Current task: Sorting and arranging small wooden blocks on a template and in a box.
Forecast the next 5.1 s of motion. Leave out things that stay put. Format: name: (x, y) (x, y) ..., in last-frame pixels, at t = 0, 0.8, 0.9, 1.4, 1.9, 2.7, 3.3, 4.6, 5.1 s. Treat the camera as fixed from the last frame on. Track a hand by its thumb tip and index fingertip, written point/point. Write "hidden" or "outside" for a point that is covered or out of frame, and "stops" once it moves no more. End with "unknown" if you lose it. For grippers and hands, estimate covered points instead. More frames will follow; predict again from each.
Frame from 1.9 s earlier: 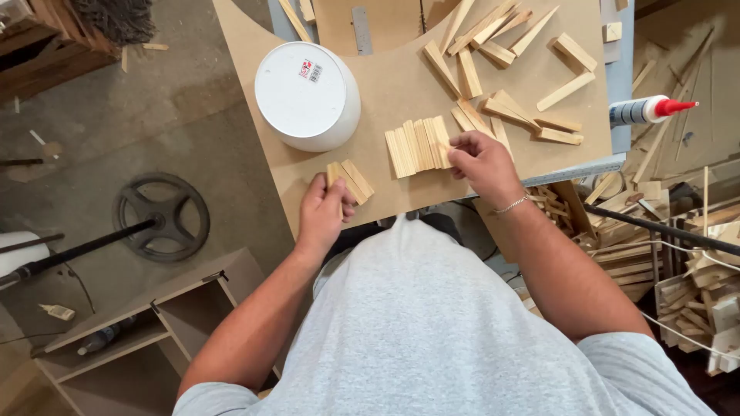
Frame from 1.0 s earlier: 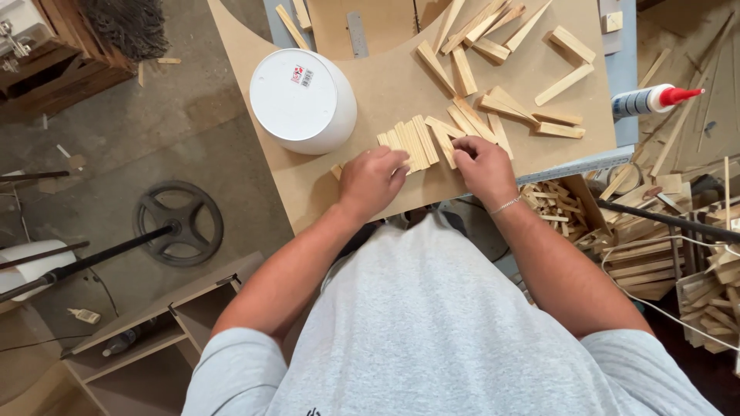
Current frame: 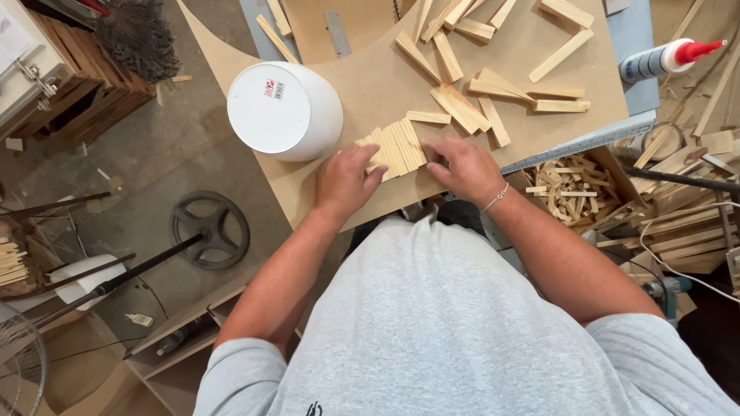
tan wooden wedge: (339, 178) (354, 183) (351, 181) (303, 173) (332, 196) (350, 184) (342, 183) (320, 213) (311, 203)
short pale wooden wedge: (429, 117) (429, 117) (424, 120) (454, 142) (535, 135) (523, 136) stops
tan wooden wedge: (556, 92) (556, 92) (556, 92) (556, 92) (556, 92) (572, 80) (530, 132) (350, 221) (325, 195)
left hand: (383, 172)/(378, 149) (358, 191)/(346, 171) (357, 188)/(343, 171) (304, 186)/(310, 184) (329, 182)/(336, 184) (350, 170)/(356, 171) (338, 170)/(345, 170) (307, 211)/(306, 207) (338, 219)/(318, 196)
right hand: (428, 166)/(423, 144) (433, 142)/(436, 121) (436, 129)/(447, 118) (458, 162)/(464, 152) (535, 152)/(548, 145) (579, 101)/(589, 99) (550, 132)/(543, 148) (367, 232)/(371, 224) (370, 207)/(365, 188)

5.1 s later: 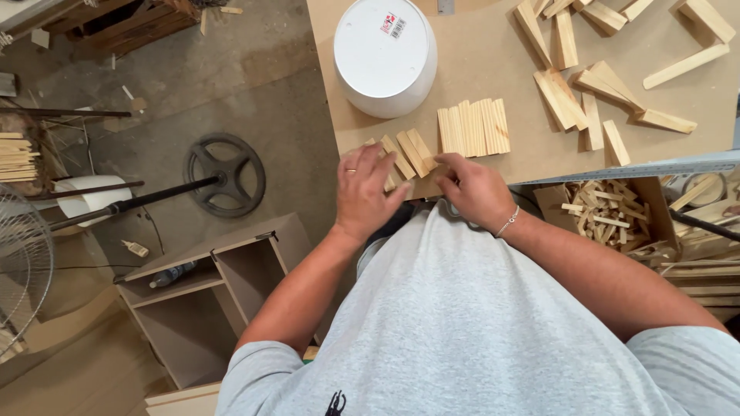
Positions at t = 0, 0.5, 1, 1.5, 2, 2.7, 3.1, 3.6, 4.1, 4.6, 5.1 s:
tan wooden wedge: (379, 163) (376, 158) (373, 156) (377, 163) (378, 152) (518, 122) (523, 118) (516, 119) (522, 124) stops
orange-tinted wooden wedge: (567, 98) (567, 98) (567, 98) (567, 98) (567, 98) (567, 98) (567, 98) (567, 98) (567, 98) (555, 111) (586, 112)
left hand: (407, 185)/(394, 156) (404, 188)/(400, 165) (401, 187)/(399, 166) (390, 194)/(378, 165) (389, 179)/(378, 168) (511, 158)/(500, 149) (479, 156)/(470, 140) (457, 166)/(451, 147) (450, 165)/(444, 148) (482, 161)/(480, 146) (511, 154)/(511, 140)
right hand: (440, 181)/(439, 160) (428, 178)/(426, 162) (418, 180)/(421, 172) (430, 190)/(433, 178) (496, 194)/(496, 188) (526, 143)/(525, 141) (528, 129)/(528, 130) (523, 136)/(521, 128) (593, 126)/(607, 108) (573, 141)/(587, 137) (611, 135)/(608, 140)

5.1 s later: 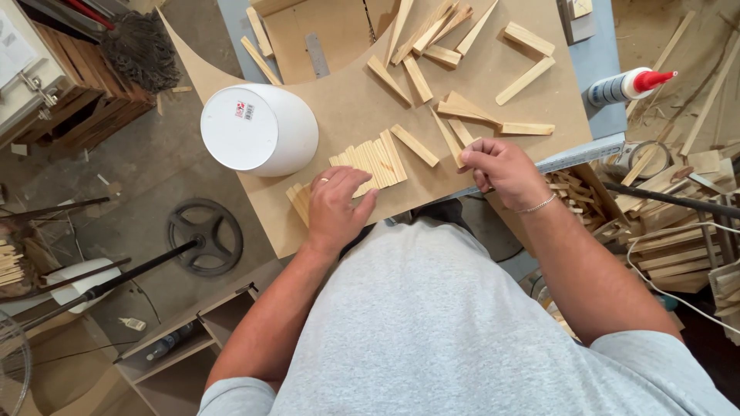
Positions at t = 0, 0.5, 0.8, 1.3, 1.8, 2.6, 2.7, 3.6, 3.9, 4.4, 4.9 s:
orange-tinted wooden wedge: (446, 136) (404, 158) (392, 158) (376, 159) (373, 164) (339, 183) (341, 185) (449, 140) (438, 145) stops
long wooden wedge: (390, 81) (390, 81) (390, 81) (390, 81) (390, 81) (390, 81) (390, 81) (390, 81) (393, 87) (387, 107) hidden
long pale wooden wedge: (399, 29) (399, 29) (399, 29) (399, 29) (399, 29) (399, 29) (399, 29) (399, 29) (399, 29) (399, 15) (451, 15)
left hand: (375, 191)/(371, 179) (412, 150)/(408, 162) (387, 136)/(393, 164) (372, 137)/(377, 163) (362, 139)/(370, 161) (327, 151)/(345, 145) (324, 153)/(345, 144) (406, 127)/(403, 103) (388, 90)/(395, 81) (389, 56)/(381, 58) (434, 15)/(425, 19)
right hand: (462, 155)/(464, 158) (431, 166)/(423, 174) (429, 173)/(435, 153) (428, 164)/(438, 143) (432, 163)/(427, 152) (422, 180)/(439, 153) (419, 181)/(433, 158) (451, 165)/(460, 158) (449, 166)/(450, 157) (474, 105)/(475, 99) outside

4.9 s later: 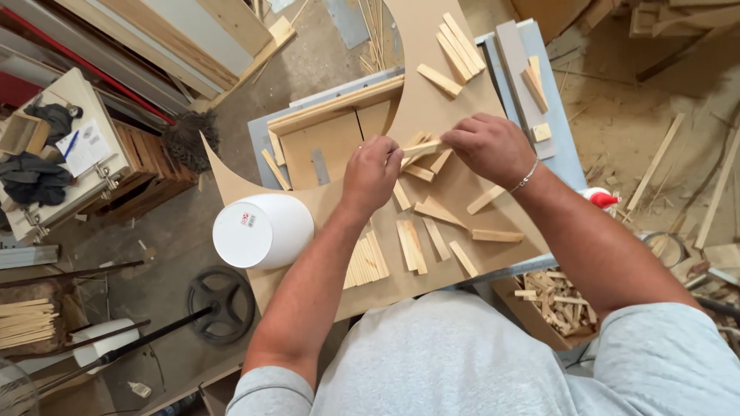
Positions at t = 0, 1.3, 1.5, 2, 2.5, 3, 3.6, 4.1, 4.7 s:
long pale wooden wedge: (420, 149) (456, 47) (457, 46) (457, 46) (457, 46) (457, 46) (457, 46) (457, 46) hidden
thick wooden wedge: (439, 80) (439, 80) (439, 80) (438, 104) (473, 109) stops
slender wooden wedge: (412, 155) (412, 155) (412, 155) (412, 155) (410, 155) (425, 142) (472, 48) (442, 50) (445, 58)
thin wooden wedge: hidden hidden hidden hidden hidden (412, 129) (426, 147) stops
left hand: (400, 153)/(395, 155) (321, 273)/(324, 266) (319, 277)/(323, 269) (329, 275)/(331, 267) (344, 270)/(344, 260) (366, 238)/(362, 230) (287, 228)/(250, 210) (292, 237)/(248, 216) (294, 237)/(249, 215)
right hand: (453, 140)/(449, 140) (466, 50)/(465, 46) (479, 53)/(480, 56) (456, 107)/(457, 112) (429, 156)/(416, 131) (435, 162)/(442, 137) (482, 79)/(481, 82) (452, 78)/(457, 84) (471, 76)/(464, 81)

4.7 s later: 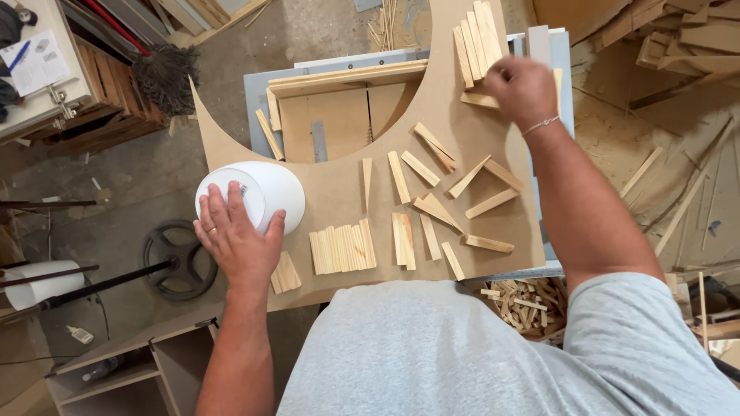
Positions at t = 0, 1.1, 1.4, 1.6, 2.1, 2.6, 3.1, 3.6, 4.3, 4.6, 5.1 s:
pale wooden block: (399, 177) (399, 177) (397, 180) (402, 179) (401, 176) (401, 176) (382, 170) (388, 169) (420, 153) (412, 148) (412, 148)
wooden wedge with dark knot: (438, 154) (438, 154) (438, 154) (438, 154) (438, 154) (438, 154) (438, 154) (438, 154) (427, 139) (406, 170) (355, 198)
thin wooden wedge: (434, 141) (429, 136) (427, 138) (427, 138) (427, 138) (427, 138) (427, 138) (427, 138) (430, 136) (424, 173) (398, 196)
left hand: (280, 214)/(233, 184) (274, 210)/(235, 180) (369, 198)/(349, 184) (359, 188)/(355, 184) (366, 185)/(368, 173) (367, 196)/(367, 181) (372, 217)/(373, 200) (388, 204)/(386, 179) (420, 155)/(403, 124) (388, 167)/(390, 150) (327, 184)/(333, 190)
right hand: (495, 76)/(486, 79) (435, 155)/(445, 140) (404, 175)/(390, 173) (405, 171)/(395, 171) (433, 168)/(426, 166) (401, 233)/(402, 228) (388, 197)/(390, 185) (418, 178)/(425, 171) (434, 149)/(431, 145) (427, 160)/(417, 168) (396, 197)/(390, 184)

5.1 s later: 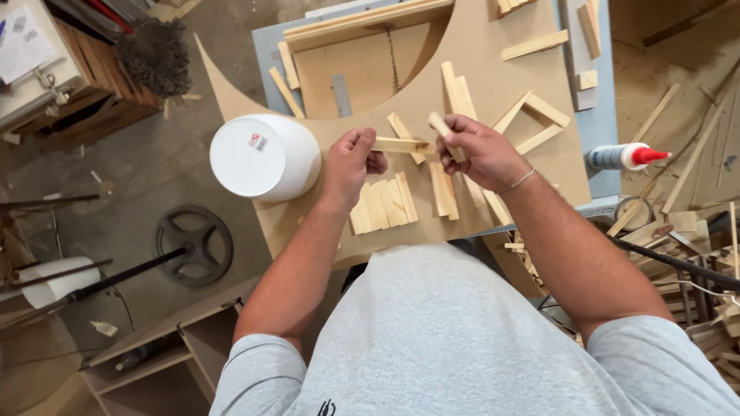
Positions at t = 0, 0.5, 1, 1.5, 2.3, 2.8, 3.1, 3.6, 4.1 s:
wooden wedge with dark knot: (399, 144) (381, 196) (307, 224) (294, 244) (299, 241) (296, 240) (271, 241) (259, 238) (261, 232)
thin wooden wedge: (446, 136) (407, 167) (418, 175) (391, 213) (395, 200) (334, 238) (299, 241) (286, 243) (284, 225)
left hand: (370, 130)/(376, 137) (374, 209)/(373, 198) (303, 236)/(303, 236) (291, 253)/(294, 256) (311, 262)/(290, 250) (310, 262)/(290, 243) (287, 258)/(268, 250) (284, 254)/(280, 258) (295, 242)/(288, 250)
right hand: (446, 137)/(436, 125) (394, 182)/(401, 185) (408, 183)/(413, 173) (391, 219)/(391, 209) (401, 218)/(402, 203) (346, 252)/(348, 238) (309, 247)/(310, 239) (297, 244)/(301, 238) (363, 231)/(366, 232)

